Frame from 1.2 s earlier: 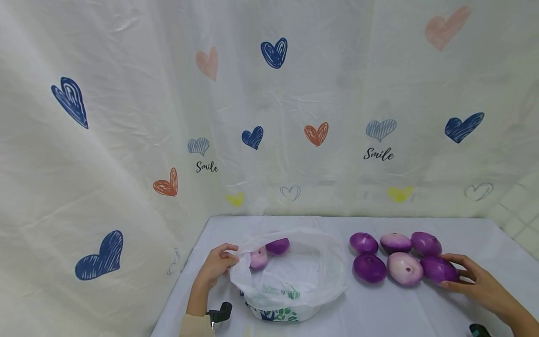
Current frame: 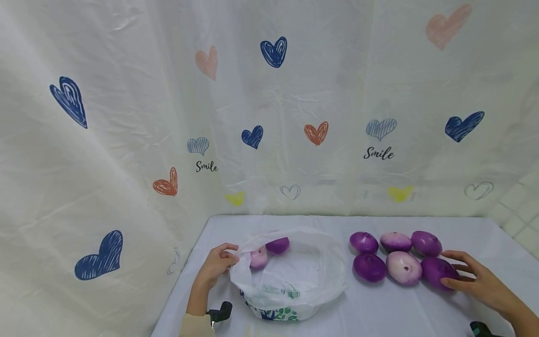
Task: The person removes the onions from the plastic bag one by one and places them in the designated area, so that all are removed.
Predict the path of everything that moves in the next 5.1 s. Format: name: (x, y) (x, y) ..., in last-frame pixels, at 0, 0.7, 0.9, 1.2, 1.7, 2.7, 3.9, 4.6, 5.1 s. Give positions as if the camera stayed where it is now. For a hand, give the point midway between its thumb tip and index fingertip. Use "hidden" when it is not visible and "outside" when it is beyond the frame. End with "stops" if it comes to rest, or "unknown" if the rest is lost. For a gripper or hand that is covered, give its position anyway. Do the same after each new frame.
purple onion: (277, 244) (277, 244) (277, 244) (277, 244) (277, 244) (278, 243) (285, 257) (322, 265) (347, 273)
right hand: (450, 264) (419, 250) (394, 253) (359, 265) (309, 269) (285, 245) (292, 259) (331, 267) (358, 274)

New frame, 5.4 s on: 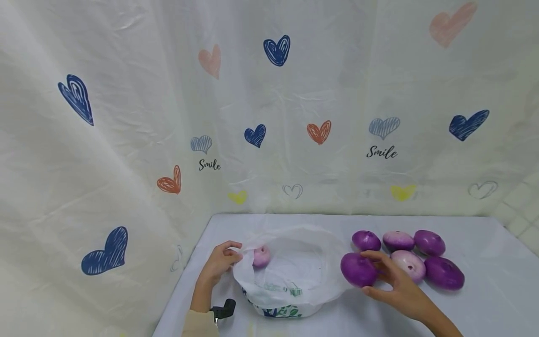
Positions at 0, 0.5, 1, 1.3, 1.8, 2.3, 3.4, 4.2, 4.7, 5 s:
purple onion: (359, 270) (370, 269) (379, 271) (383, 276) (385, 282) (388, 290) (390, 296) stops
right hand: (370, 271) (382, 270) (390, 272) (394, 277) (396, 282) (399, 289) (402, 295) (406, 291) (366, 268) (313, 269)

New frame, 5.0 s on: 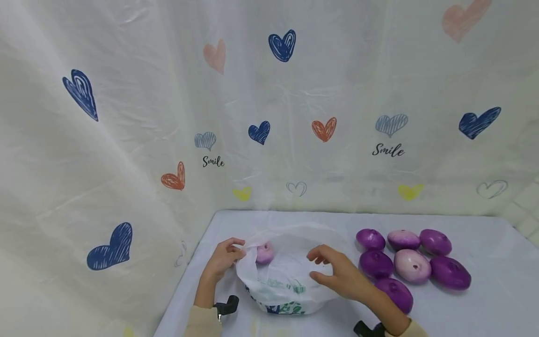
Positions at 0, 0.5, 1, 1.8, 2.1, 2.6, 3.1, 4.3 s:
pale pink and purple onion: (264, 253) (264, 253) (264, 253) (266, 252) (267, 252) (272, 254) (286, 257) (321, 265)
right hand: (317, 267) (280, 262) (273, 254) (269, 253) (270, 255) (277, 256) (291, 259) (327, 266)

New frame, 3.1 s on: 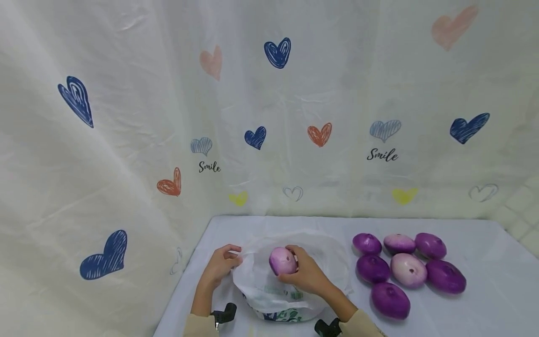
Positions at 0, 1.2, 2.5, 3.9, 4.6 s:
pale pink and purple onion: (283, 262) (319, 269) (376, 275) (435, 295) hidden
right hand: (288, 264) (325, 271) (385, 276) (445, 292) unknown

